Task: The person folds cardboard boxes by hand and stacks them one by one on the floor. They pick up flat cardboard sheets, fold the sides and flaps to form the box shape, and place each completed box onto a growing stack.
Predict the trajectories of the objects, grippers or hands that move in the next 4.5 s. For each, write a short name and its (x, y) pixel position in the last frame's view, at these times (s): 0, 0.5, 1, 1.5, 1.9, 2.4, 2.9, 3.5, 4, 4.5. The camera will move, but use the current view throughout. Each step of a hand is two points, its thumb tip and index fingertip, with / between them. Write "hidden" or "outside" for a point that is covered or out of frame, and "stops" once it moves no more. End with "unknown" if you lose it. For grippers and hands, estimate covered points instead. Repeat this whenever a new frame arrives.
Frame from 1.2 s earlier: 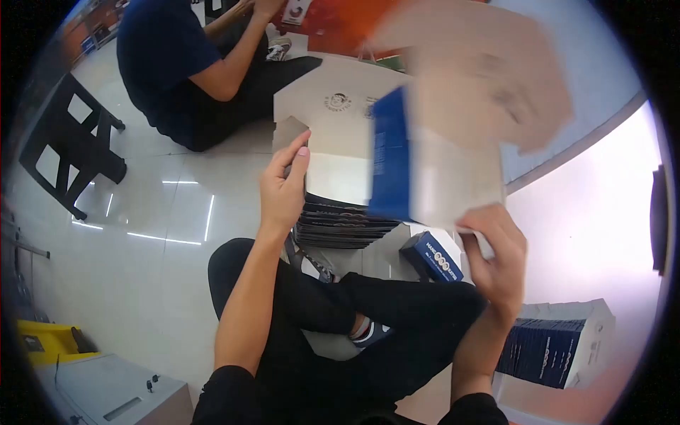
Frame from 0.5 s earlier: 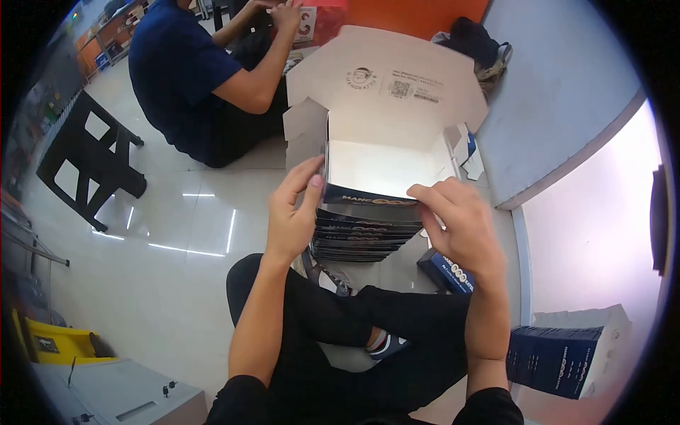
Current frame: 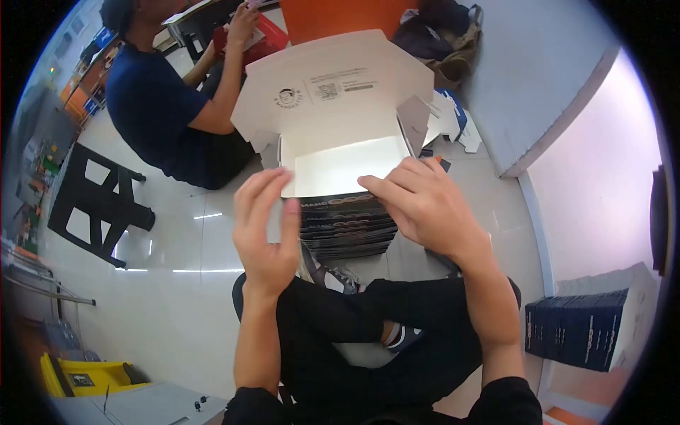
blue and white cardboard box: (342, 138) (346, 130) (349, 119) (358, 132) (366, 141) (368, 149) (349, 154) stops
blue and white cardboard box: (441, 262) (441, 262) (441, 262) (441, 262) (441, 262) (441, 262) (441, 262) (461, 243) (450, 118) (362, 126)
left hand: (293, 197)/(285, 164) (369, 188)/(413, 158) (364, 176)/(408, 147) (384, 197)/(415, 180) (389, 145)/(397, 143) (396, 158)/(401, 156) (292, 151)/(287, 141) (284, 178)/(287, 159) (284, 177)/(285, 156) (291, 191)/(286, 157)
right hand: (391, 201)/(369, 181) (408, 158)/(415, 134) (393, 158)/(392, 138) (405, 165)/(396, 140) (408, 169)/(403, 155) (405, 161)/(407, 155) (404, 151)/(411, 163) (474, 261)/(476, 258) (468, 212)/(471, 199) (420, 180)/(386, 157)

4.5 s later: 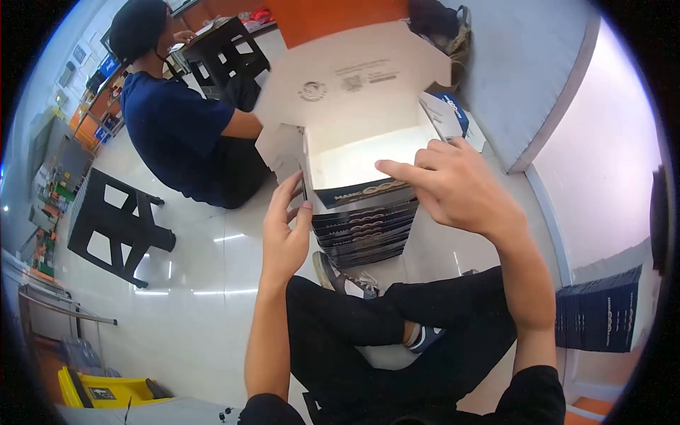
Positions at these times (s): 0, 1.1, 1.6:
blue and white cardboard box: (363, 138) (381, 119) (397, 120)
left hand: (307, 202)/(300, 172) (394, 170)/(411, 145) (398, 172)/(417, 150)
right hand: (421, 181)/(388, 164) (410, 166)/(393, 137) (415, 172)/(404, 158)

